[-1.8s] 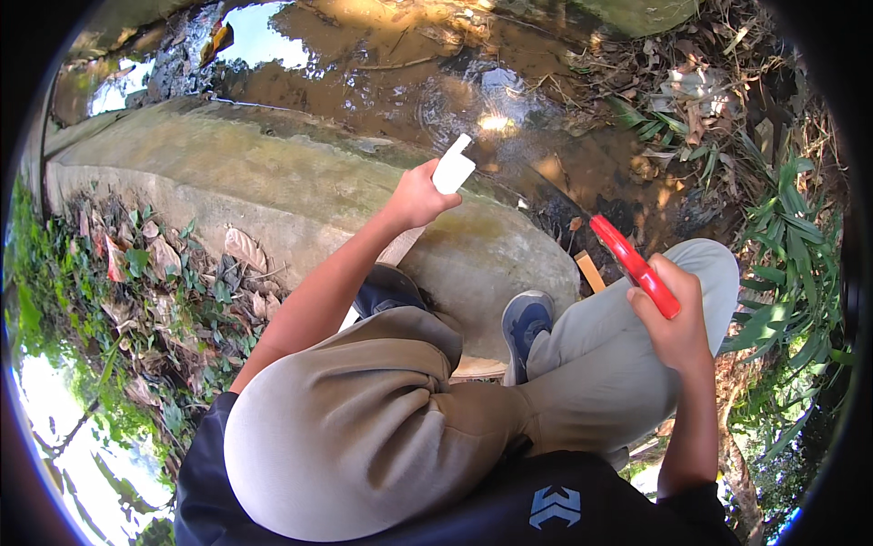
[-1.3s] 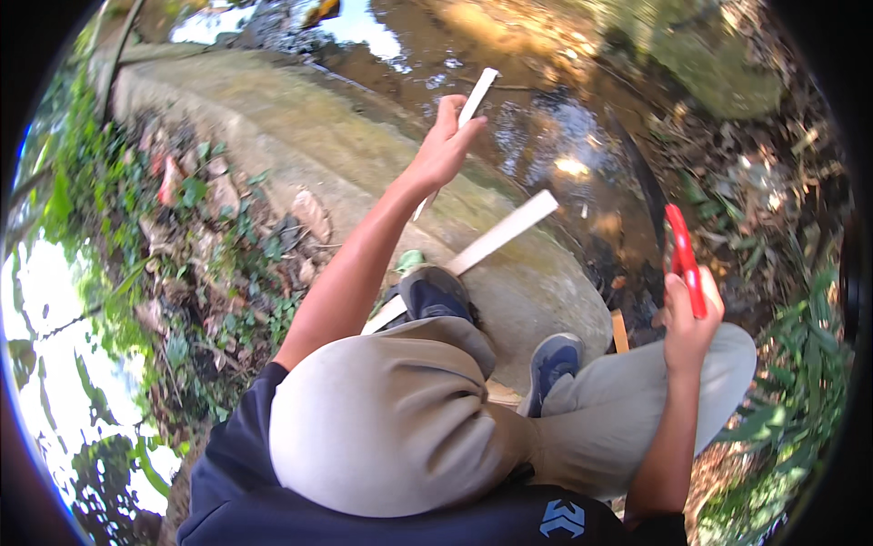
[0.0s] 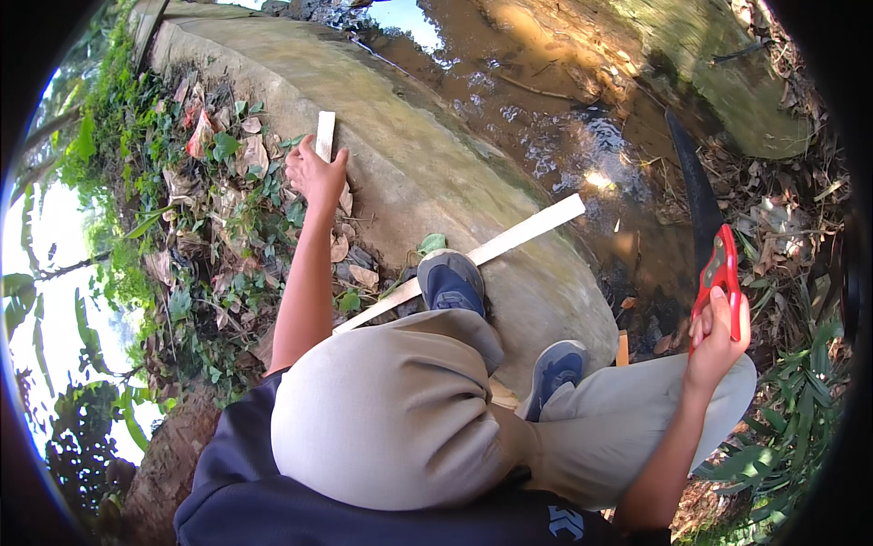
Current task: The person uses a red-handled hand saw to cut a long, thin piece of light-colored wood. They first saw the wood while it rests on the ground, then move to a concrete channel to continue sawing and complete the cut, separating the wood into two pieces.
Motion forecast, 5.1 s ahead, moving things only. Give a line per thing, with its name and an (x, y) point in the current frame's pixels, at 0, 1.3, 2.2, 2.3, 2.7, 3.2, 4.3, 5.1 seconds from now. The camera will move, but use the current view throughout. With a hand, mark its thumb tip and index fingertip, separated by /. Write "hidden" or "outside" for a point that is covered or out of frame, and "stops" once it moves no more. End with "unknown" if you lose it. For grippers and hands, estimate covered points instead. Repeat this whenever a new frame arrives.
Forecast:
red-handled hand saw: (720, 243) (702, 226) (658, 216) (663, 217) (667, 209) (612, 287) (703, 260) (589, 319)
long pale wood strip: (480, 254) (480, 254) (529, 199) (541, 172) (483, 220) (488, 216) (507, 206) (495, 217)
left hand: (338, 151)/(311, 138) (404, 163)/(394, 137) (525, 211)/(517, 206) (540, 182)/(533, 177) (514, 196)/(512, 184) (510, 203)/(505, 195) (581, 161)/(564, 167) (500, 219)/(499, 199)
right hand: (721, 289)/(716, 290) (698, 276)/(696, 285) (664, 274)/(665, 285) (668, 278)/(669, 289) (671, 288)/(677, 299) (625, 366)/(638, 378) (689, 345)/(693, 356) (587, 395)/(604, 400)

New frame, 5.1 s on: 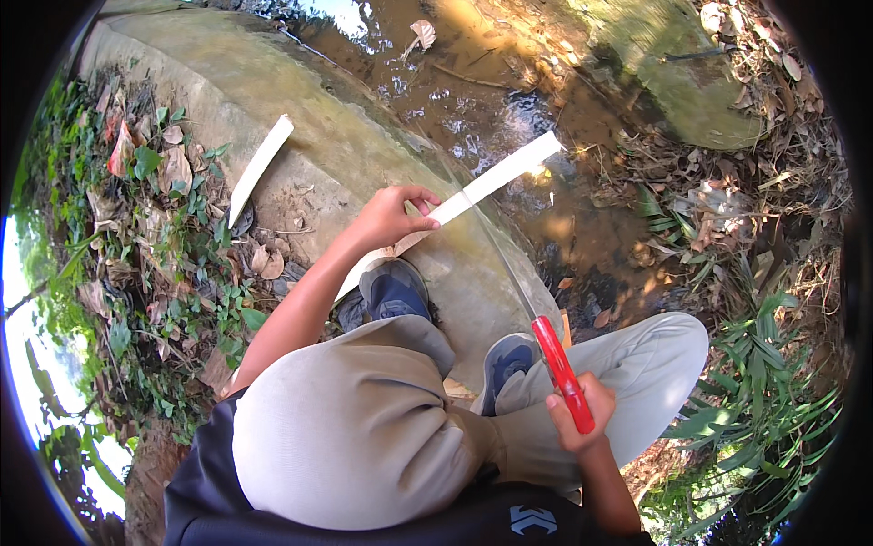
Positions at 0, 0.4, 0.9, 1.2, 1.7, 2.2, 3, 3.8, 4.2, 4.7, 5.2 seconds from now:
red-handled hand saw: (542, 325) (534, 350) (544, 352) (533, 362) (513, 359) (522, 359) (535, 371) (525, 331) (519, 330) (526, 327) (508, 296)
long pale wood strip: (434, 221) (425, 225) (419, 227) (418, 227) (413, 230) (408, 236) (407, 238) (422, 222) (422, 222) (420, 230) (420, 231)
left hand: (439, 223)/(436, 201) (429, 229)/(421, 219) (430, 227)/(421, 218) (428, 228)/(419, 219) (419, 231)/(411, 226) (411, 236)/(407, 228) (412, 237)/(407, 229) (439, 221)/(433, 213) (437, 218)/(433, 212) (439, 227)/(433, 210) (437, 216)/(428, 207)
right hand: (548, 397)/(564, 400) (549, 415)/(565, 418) (557, 440)/(576, 437) (549, 447)/(568, 443) (529, 452)/(552, 445) (535, 448)/(557, 445) (544, 445)/(560, 440) (532, 409)/(548, 410) (528, 405)/(545, 406) (536, 398)/(553, 400) (535, 368)/(558, 373)

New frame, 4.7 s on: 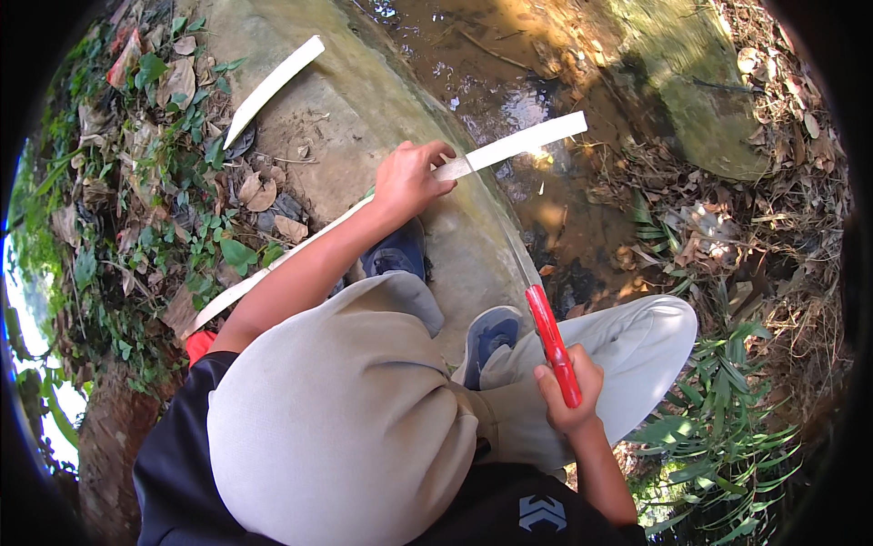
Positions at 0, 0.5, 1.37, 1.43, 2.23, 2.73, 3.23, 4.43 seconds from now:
red-handled hand saw: (535, 293) (529, 256) (516, 266) (518, 267) (517, 277) (539, 271) (537, 299) (539, 293)
right hand: (537, 368)/(553, 373) (544, 335)/(566, 343) (528, 346)/(550, 355) (527, 350)/(548, 357) (534, 353)/(547, 362) (551, 352)/(565, 362) (541, 371)/(554, 376) (544, 361)/(559, 372)

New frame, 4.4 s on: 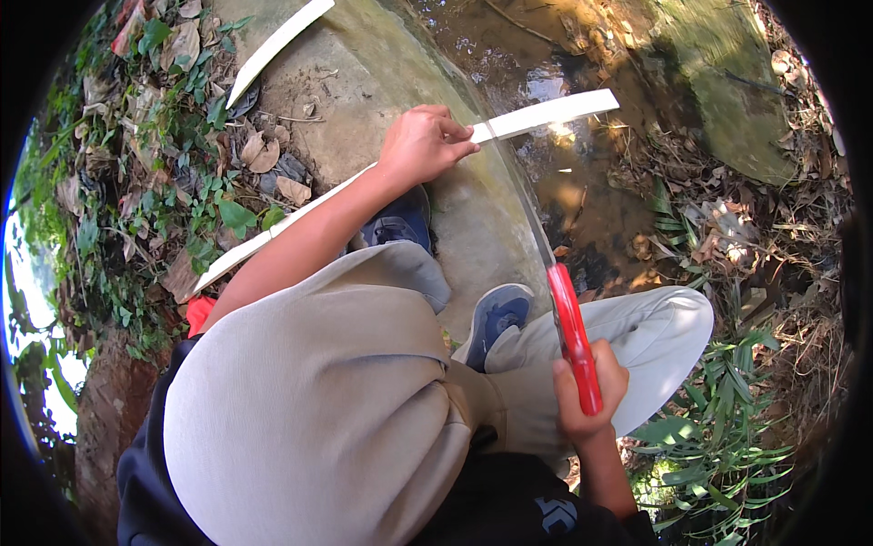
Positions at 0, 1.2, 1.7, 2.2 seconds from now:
red-handled hand saw: (557, 273) (516, 196) (540, 296) (519, 213)
right hand: (556, 349)/(572, 362) (525, 288)/(540, 297) (537, 355)/(550, 366) (530, 309)/(545, 321)

